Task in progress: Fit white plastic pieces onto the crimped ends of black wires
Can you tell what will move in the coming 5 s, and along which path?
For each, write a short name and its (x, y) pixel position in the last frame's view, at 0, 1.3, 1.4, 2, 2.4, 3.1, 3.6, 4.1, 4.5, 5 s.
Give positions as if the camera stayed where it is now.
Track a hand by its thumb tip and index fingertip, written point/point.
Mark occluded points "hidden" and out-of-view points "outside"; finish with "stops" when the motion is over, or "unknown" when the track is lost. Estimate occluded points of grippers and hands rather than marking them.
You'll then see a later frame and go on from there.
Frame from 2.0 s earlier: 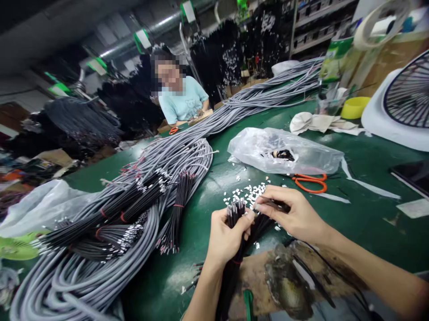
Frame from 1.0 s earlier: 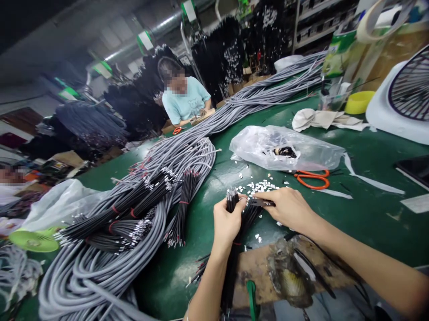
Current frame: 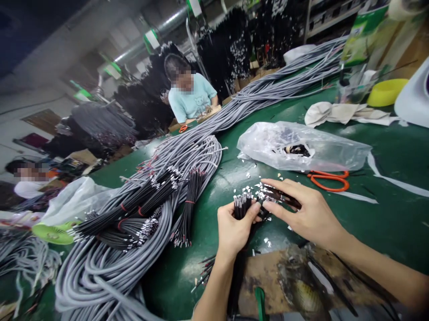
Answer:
bundle of black wires: (245, 243) (249, 248) (248, 248) (248, 251) (246, 248) (245, 251) (238, 263) (240, 247) (242, 244) (241, 250)
small dark metal snips: (283, 197) (289, 204) (291, 201) (281, 210) (283, 212) (290, 211) (293, 208) (295, 206) (275, 211) (285, 205)
left hand: (261, 203)/(258, 206) (272, 213)/(271, 219) (269, 212)/(270, 220) (272, 213)/(274, 226) (267, 212)/(266, 215) (264, 211)/(266, 223) (260, 216)/(265, 225) (259, 202)/(257, 206) (250, 198)/(254, 207) (262, 206)/(262, 215)
right hand: (268, 200)/(261, 185) (270, 201)/(274, 211) (273, 200)/(269, 206) (282, 208)/(270, 209) (277, 207)/(261, 202) (270, 207)/(260, 208) unknown

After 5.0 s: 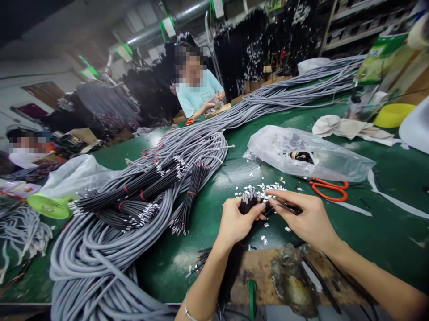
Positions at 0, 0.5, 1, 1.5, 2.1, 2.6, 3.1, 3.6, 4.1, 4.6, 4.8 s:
small dark metal snips: (288, 205) (283, 203) (287, 209) (291, 205) (289, 209) (283, 205) (287, 206) (287, 214) (283, 207) (285, 210) (287, 211)
left hand: (266, 204)/(264, 212) (261, 201)/(253, 206) (264, 204)/(254, 209) (268, 207)/(262, 221) (262, 201)/(258, 206) (262, 203)/(256, 211) (262, 205)/(258, 211) (259, 203)/(254, 213) (256, 203)/(253, 205) (262, 204)/(255, 207) (261, 201)/(258, 206)
right hand: (275, 203)/(264, 192) (269, 204)/(263, 192) (270, 204)/(262, 199) (272, 204)/(271, 204) (276, 206)/(269, 204) (272, 203)/(261, 194) (270, 203)/(263, 194) (270, 212)/(258, 199) (269, 205)/(261, 193) (270, 205)/(262, 197) (271, 205)/(264, 198)

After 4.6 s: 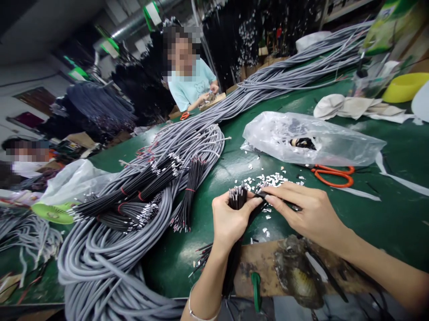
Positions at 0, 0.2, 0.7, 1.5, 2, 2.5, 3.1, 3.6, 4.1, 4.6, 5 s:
bundle of black wires: (241, 238) (240, 237) (245, 241) (242, 240) (241, 238) (241, 234) (240, 241) (240, 241) (243, 241) (244, 247) (245, 245)
left hand: (261, 198)/(254, 201) (260, 195)/(257, 200) (274, 206)/(270, 213) (267, 197)/(264, 210) (262, 196)/(258, 199) (256, 192)/(254, 197) (260, 196)/(256, 199) (263, 198)/(256, 204) (267, 203)/(263, 217) (277, 209)/(272, 214) (271, 203)/(263, 209)
right hand: (270, 198)/(261, 190) (271, 198)/(263, 191) (271, 199)/(275, 204) (274, 198)/(266, 197) (276, 199)/(272, 201) (272, 195)/(259, 186) (271, 196)/(259, 190) (268, 197)/(258, 192) (271, 198)/(264, 189) (269, 197)/(274, 205) (268, 196)/(275, 205)

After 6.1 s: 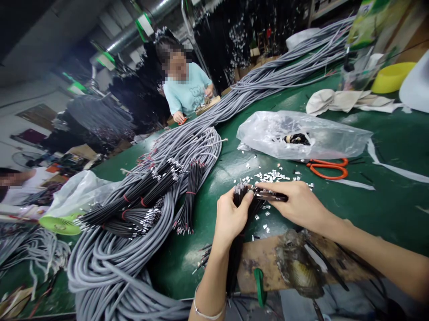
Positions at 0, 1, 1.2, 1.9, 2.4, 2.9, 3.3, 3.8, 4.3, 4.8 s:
bundle of black wires: (240, 234) (239, 238) (238, 239) (240, 241) (240, 235) (246, 240) (245, 240) (246, 239) (245, 239) (238, 231)
small dark metal snips: (273, 195) (281, 204) (281, 185) (283, 197) (286, 196) (288, 191) (285, 186) (284, 187) (285, 194) (269, 195)
left hand: (254, 191)/(253, 190) (256, 193)/(252, 196) (254, 192)/(249, 194) (256, 193)/(249, 199) (259, 195)/(255, 198) (271, 203)/(267, 203) (270, 199)/(263, 202) (265, 193)/(259, 199) (260, 191)/(255, 197) (252, 194)/(252, 194)
right hand: (269, 194)/(256, 187) (267, 200)/(253, 195) (266, 190)/(259, 174) (265, 195)/(258, 188) (266, 192)/(259, 190) (267, 190)/(272, 198) (267, 189)/(272, 196) (266, 188)/(267, 193) (269, 195)/(271, 202) (271, 195)/(257, 185)

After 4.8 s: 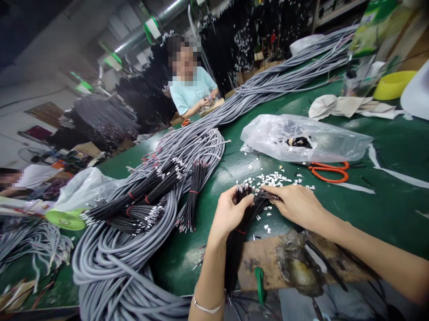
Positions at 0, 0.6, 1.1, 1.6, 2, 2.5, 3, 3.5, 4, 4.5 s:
small dark metal snips: (271, 195) (285, 189) (279, 194) (284, 198) (287, 197) (287, 197) (291, 195) (285, 195) (277, 190) (271, 189)
left hand: (254, 194)/(254, 194) (262, 194)/(260, 198) (259, 193)/(252, 198) (260, 193)/(252, 200) (261, 194)/(257, 198) (268, 199)/(267, 209) (267, 197)/(260, 202) (264, 192)/(263, 201) (261, 192)/(258, 198) (261, 193)/(259, 196)
right hand: (273, 196)/(259, 186) (268, 191)/(259, 188) (264, 197)/(257, 183) (266, 195)/(258, 189) (268, 192)/(261, 189) (273, 195)/(269, 195) (276, 194)/(277, 199) (274, 193)/(261, 183) (271, 191)/(267, 179) (273, 194)/(267, 182)

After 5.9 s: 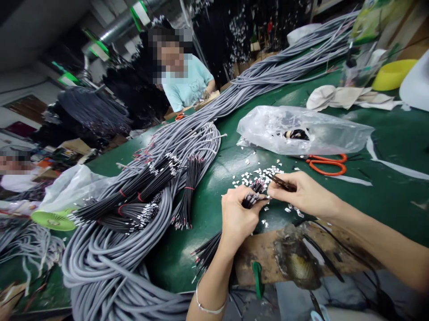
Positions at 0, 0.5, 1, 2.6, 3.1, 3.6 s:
bundle of black wires: (244, 235) (238, 225) (241, 230) (232, 238) (236, 240) (239, 234)
small dark metal snips: (284, 184) (285, 186) (287, 190) (284, 194) hidden hidden
left hand: (267, 198)/(264, 203) (251, 187)/(253, 187) (261, 192)/(256, 197) (262, 191)/(256, 201) (267, 208)/(271, 210) (270, 200)/(266, 198)
right hand: (269, 191)/(277, 199) (274, 183)/(267, 182) (274, 186)/(257, 178) (263, 188)/(254, 187) unknown

